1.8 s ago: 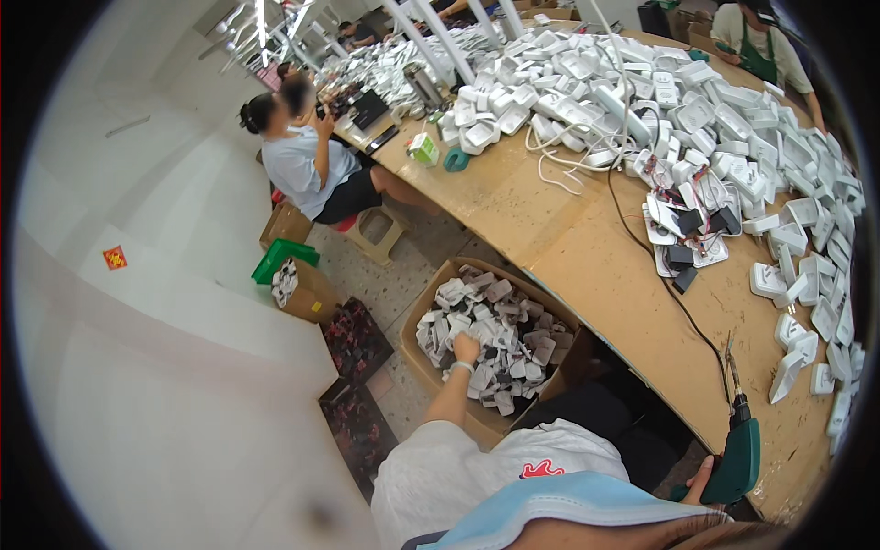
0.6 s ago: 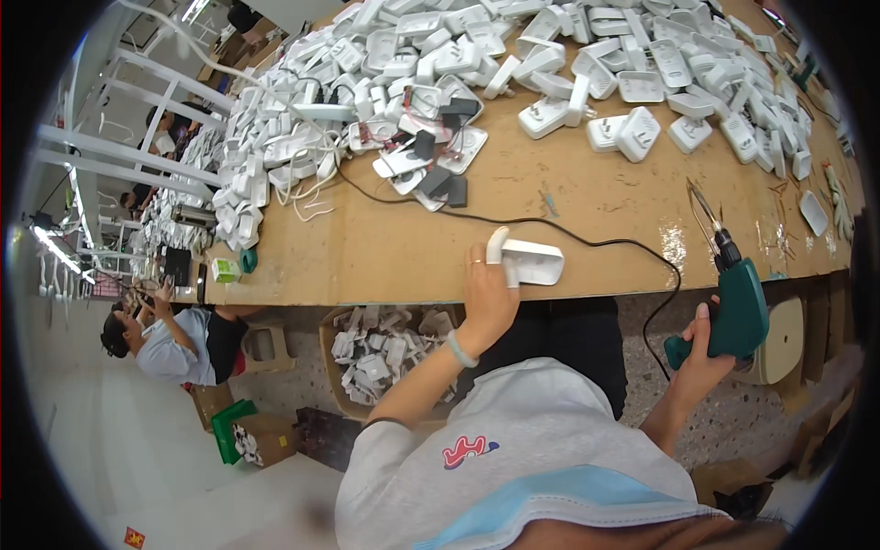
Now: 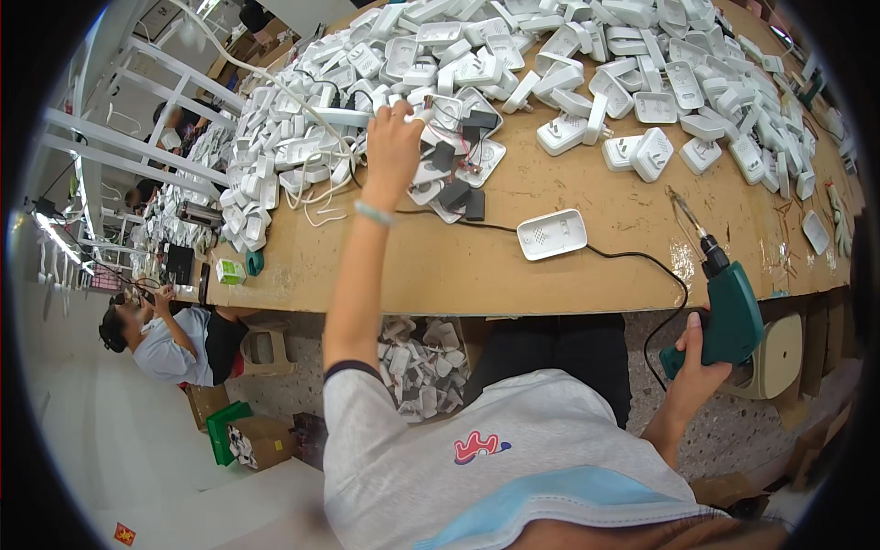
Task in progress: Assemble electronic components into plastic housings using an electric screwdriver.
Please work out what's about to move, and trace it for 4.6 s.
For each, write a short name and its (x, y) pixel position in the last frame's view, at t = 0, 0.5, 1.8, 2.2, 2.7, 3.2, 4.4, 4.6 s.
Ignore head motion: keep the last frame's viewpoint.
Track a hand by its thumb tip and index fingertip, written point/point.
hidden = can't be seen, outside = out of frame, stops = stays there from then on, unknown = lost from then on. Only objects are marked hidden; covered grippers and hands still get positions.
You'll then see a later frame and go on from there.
green soldering gun: (730, 309) (725, 308) (655, 321) (645, 316) (635, 311) (626, 306) (641, 319) (653, 327)
white cover with circuit board and black capacitor: hidden (422, 121) (487, 280) (500, 278) stops
left hand: (412, 130)/(421, 123) (417, 135)/(425, 129) (538, 265)/(539, 254) (552, 254)/(558, 237) (555, 257)/(553, 247) (552, 258)/(553, 243) stops
right hand: (695, 317)/(708, 305) (692, 316)/(703, 304) (637, 336)/(645, 330) (629, 334)/(639, 326) unknown

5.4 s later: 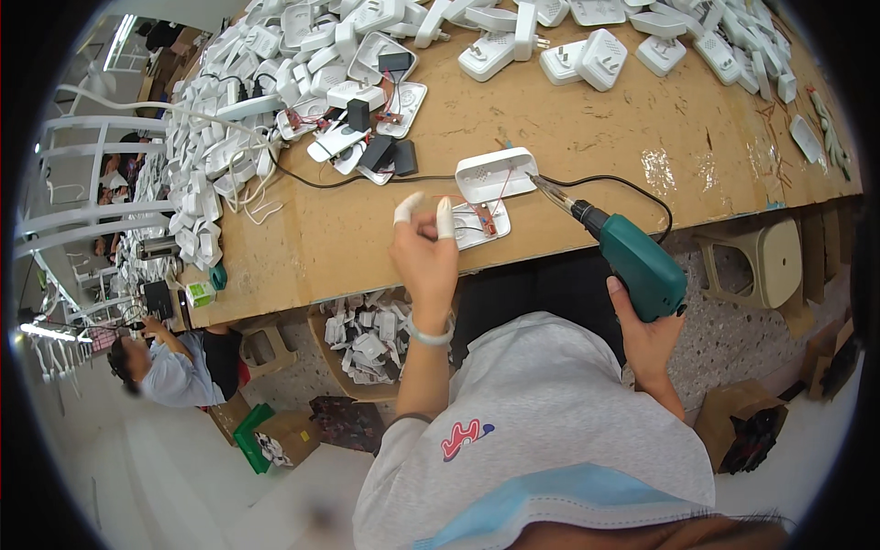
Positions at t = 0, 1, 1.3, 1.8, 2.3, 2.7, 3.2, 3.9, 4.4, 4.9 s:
green soldering gun: (637, 260) (623, 254) (607, 241) (599, 231) (598, 232) (602, 233) (625, 249) (655, 249) (631, 234) (674, 220)
white plastic housing shell: (496, 175) (496, 175) (499, 170) (503, 171) (504, 172) (505, 172) (504, 172) (435, 232) hidden hidden
white cover with circuit board and black capacitor: (476, 223) (439, 233) (446, 235) (446, 235) (446, 235) (446, 235) (446, 235) (449, 261) hidden hidden
left hand: (445, 205)/(422, 198) (500, 186)/(494, 174) (500, 175)/(490, 169) (498, 179)/(491, 167) (498, 179)/(491, 166) (498, 179)/(493, 163) (500, 180)/(493, 164) (431, 240)/(422, 227) (365, 348)/(362, 344) (285, 293)/(269, 297)
right hand: (611, 286)/(626, 270) (605, 274)/(617, 262) (594, 261)/(606, 251) (588, 253)/(599, 237) (591, 251)/(602, 240) (594, 252)/(605, 239) (605, 269)/(617, 258) (626, 269)/(642, 253) (606, 260)/(620, 252) (642, 241)/(651, 239)

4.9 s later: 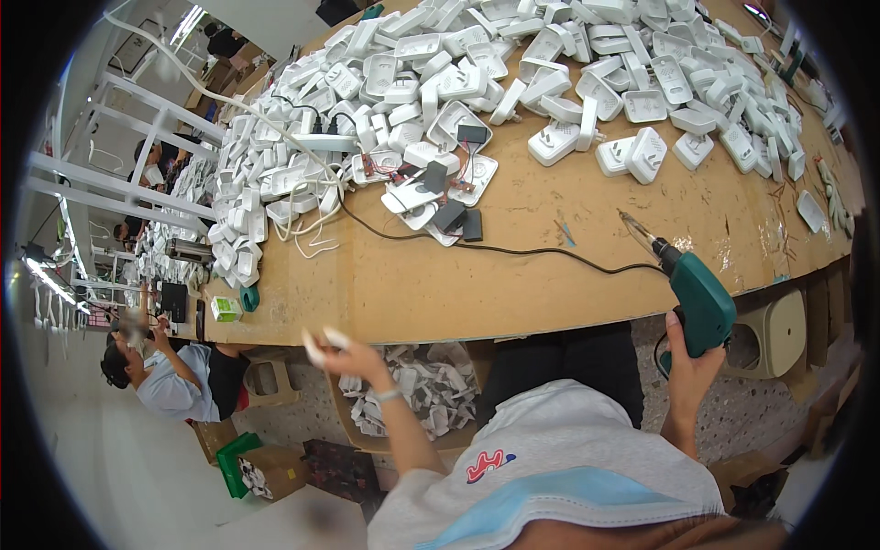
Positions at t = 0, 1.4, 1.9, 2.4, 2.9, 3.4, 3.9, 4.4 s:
green soldering gun: (698, 297) (723, 314) (724, 314) (707, 315) (705, 316) (699, 327) (639, 350) (610, 335)
white plastic housing shell: hidden (516, 303) (545, 248) (543, 279) stops
white cover with circuit board and black capacitor: (474, 179) (474, 179) (474, 179) (486, 210) (473, 180) (452, 279) (528, 326) (529, 330)
left hand: (325, 329)/(306, 330) (484, 320)/(485, 302) (509, 253)/(514, 238) (494, 219)/(484, 192) (464, 180)/(463, 173) (444, 282)/(444, 264) (522, 308)/(517, 296) (515, 300)/(509, 293)
right hand: (671, 316)/(678, 313) (691, 327)/(702, 314) (694, 325)/(708, 315) (670, 333)/(686, 321) (673, 333)/(692, 319) (668, 340)/(681, 328) (623, 368)/(634, 356) (602, 352)/(612, 338)

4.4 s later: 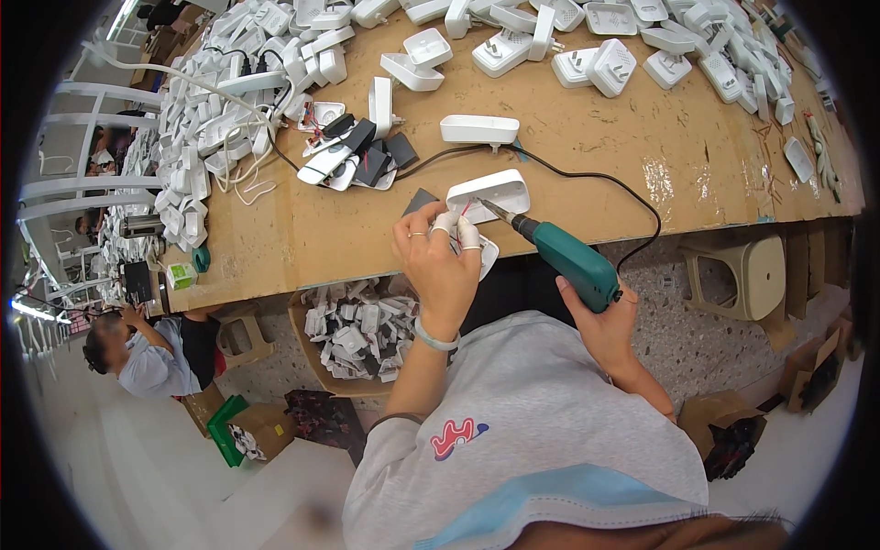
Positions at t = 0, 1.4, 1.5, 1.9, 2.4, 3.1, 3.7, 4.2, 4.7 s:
green soldering gun: (572, 261) (568, 255) (572, 258) (584, 266) (599, 272) (578, 258) (577, 250) stops
white cover with circuit board and black capacitor: (481, 256) (482, 255) (482, 255) (486, 255) (488, 257) (489, 254) (492, 244) stops
left hand: (462, 223)/(454, 216) (465, 224)/(457, 217) (465, 224)/(457, 217) (468, 225)/(457, 218) (467, 226)/(455, 216) (464, 214)/(458, 206) (470, 212)/(462, 196) stops
right hand: (563, 281)/(574, 264) (563, 274)/(573, 260) (564, 277)/(575, 261) (573, 285)/(584, 271) (580, 291)/(592, 280) (566, 279)/(576, 266) (565, 271)/(577, 259) stops

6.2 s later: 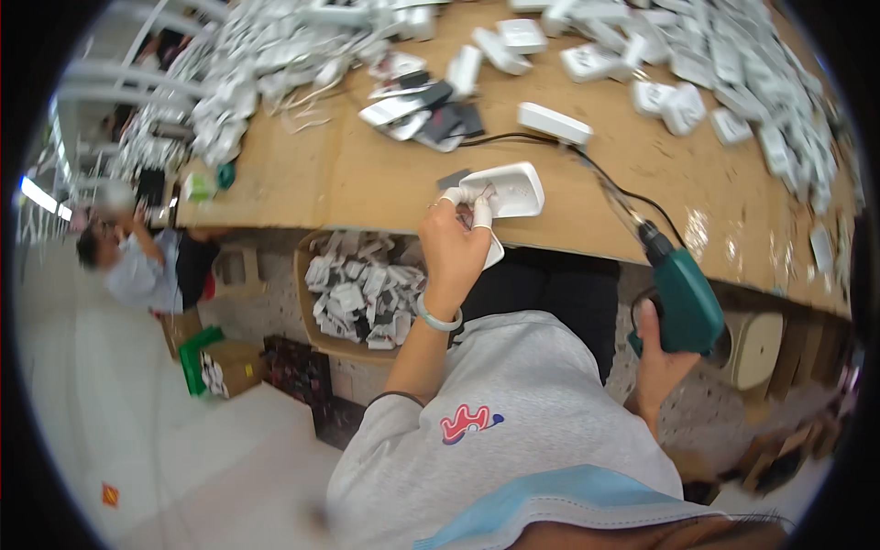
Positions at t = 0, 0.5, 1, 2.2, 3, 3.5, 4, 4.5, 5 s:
green soldering gun: (683, 294) (685, 277) (723, 276) (709, 282) (639, 295) (619, 276) (616, 267) (616, 265) (632, 286)
white plastic housing shell: (503, 191) (345, 292) hidden hidden hidden hidden hidden hidden hidden
white cover with circuit board and black capacitor: (484, 245) (338, 306) hidden hidden hidden hidden hidden hidden hidden
white plastic housing shell: (554, 124) (554, 124) (554, 124) (554, 124) (554, 124) (548, 179) stops
white cover with circuit board and black capacitor: hidden hidden hidden (381, 61) (468, 179) stops
left hand: (480, 204)/(474, 199) (351, 307)/(355, 309) (409, 173)/(383, 148) (347, 65)/(345, 59) (531, 206)/(535, 188) (538, 192)/(532, 187) stops
right hand: (646, 304)/(665, 292) (648, 286)/(666, 274) (684, 278)/(697, 275) (673, 286)/(687, 278) (618, 306)/(629, 302) (605, 290)/(619, 284) (605, 283)/(618, 273) (608, 281)/(621, 272) (613, 300)/(625, 297)

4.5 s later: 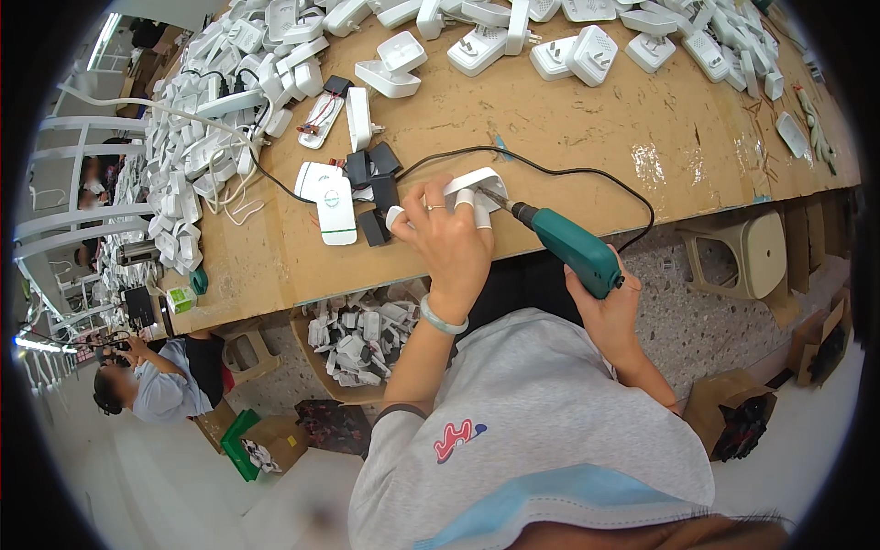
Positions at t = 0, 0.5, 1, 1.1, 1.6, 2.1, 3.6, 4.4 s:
green soldering gun: (572, 247) (596, 262) (601, 266) (603, 267) (615, 268) (623, 269) (625, 276) (579, 244)
white plastic housing shell: (474, 191) (475, 191) (475, 190) (474, 191) (462, 196) (449, 176) (459, 182) (462, 176)
white cover with circuit board and black capacitor: (397, 217) (396, 217) (397, 217) (396, 218) (419, 233) (420, 227) (438, 238) (407, 251)
left hand: (472, 210)/(465, 204) (472, 210)/(464, 202) (471, 210)/(464, 199) (472, 212)/(463, 201) (431, 273)/(371, 248) (399, 263)/(406, 240) (445, 200)/(450, 186) (461, 188)/(457, 180)
right hand: (569, 268)/(580, 253) (580, 284)/(593, 275) (583, 286)/(597, 274) (584, 287)/(598, 275) (592, 292)/(606, 276) (597, 292)/(605, 283) (600, 294)/(609, 282) (567, 265)/(582, 249)

